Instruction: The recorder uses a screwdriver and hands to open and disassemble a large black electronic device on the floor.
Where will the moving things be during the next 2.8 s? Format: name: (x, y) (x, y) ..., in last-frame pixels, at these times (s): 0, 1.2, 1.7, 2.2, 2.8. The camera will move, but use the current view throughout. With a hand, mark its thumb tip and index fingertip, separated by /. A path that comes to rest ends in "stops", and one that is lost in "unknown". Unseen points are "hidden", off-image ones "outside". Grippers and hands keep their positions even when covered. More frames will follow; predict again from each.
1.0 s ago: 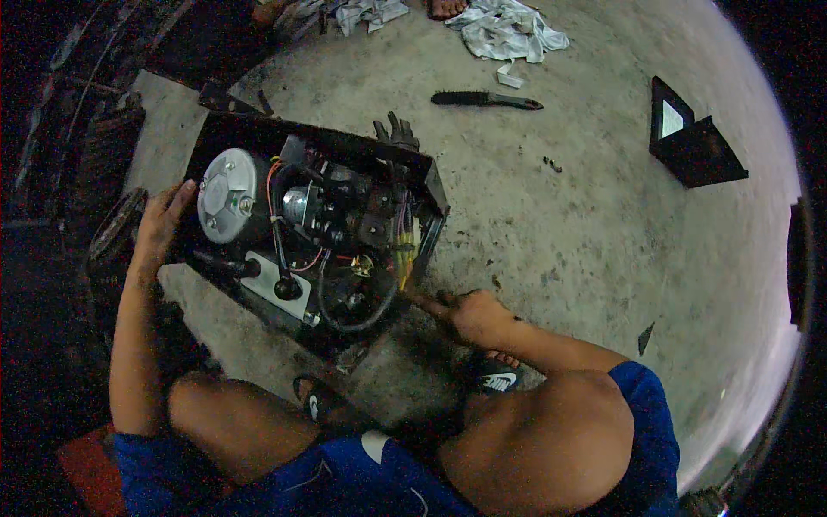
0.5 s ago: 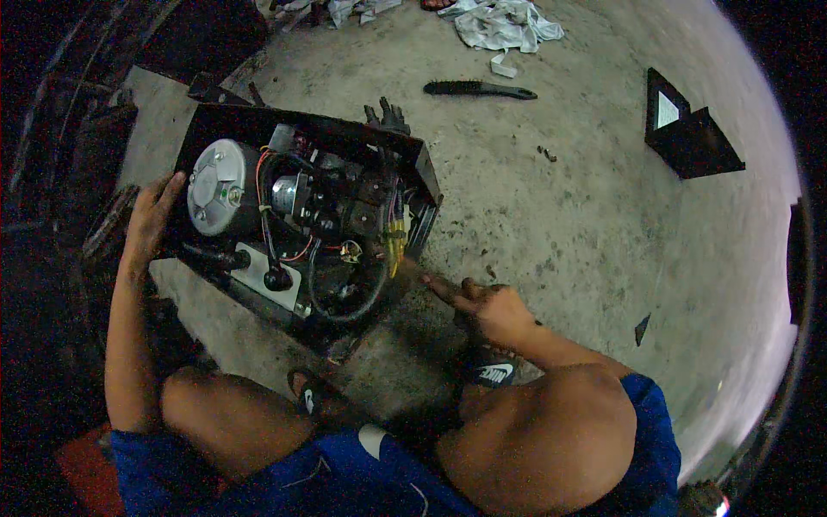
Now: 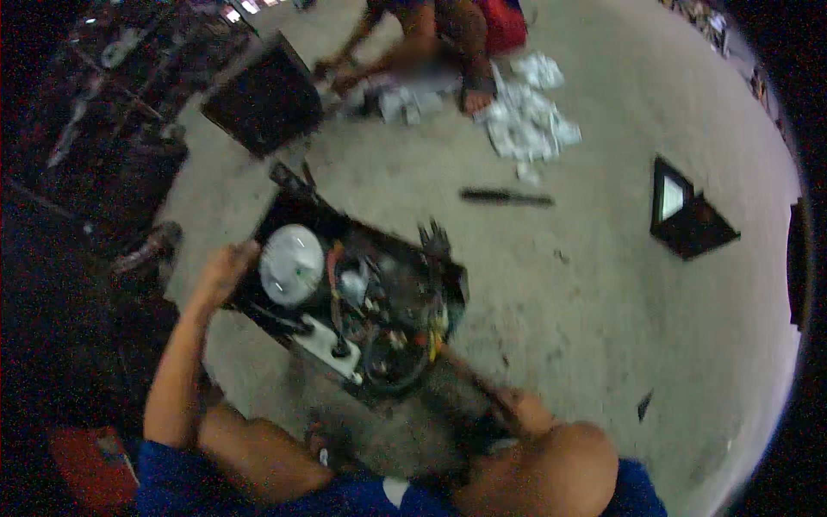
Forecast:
wooden-handled brush: (468, 372) (489, 357) (489, 358) (476, 358) (467, 348)
right hand: (494, 412)/(487, 388) (504, 380)/(493, 358) (505, 367)/(503, 357) (500, 370)/(495, 354) (498, 365)/(490, 350)

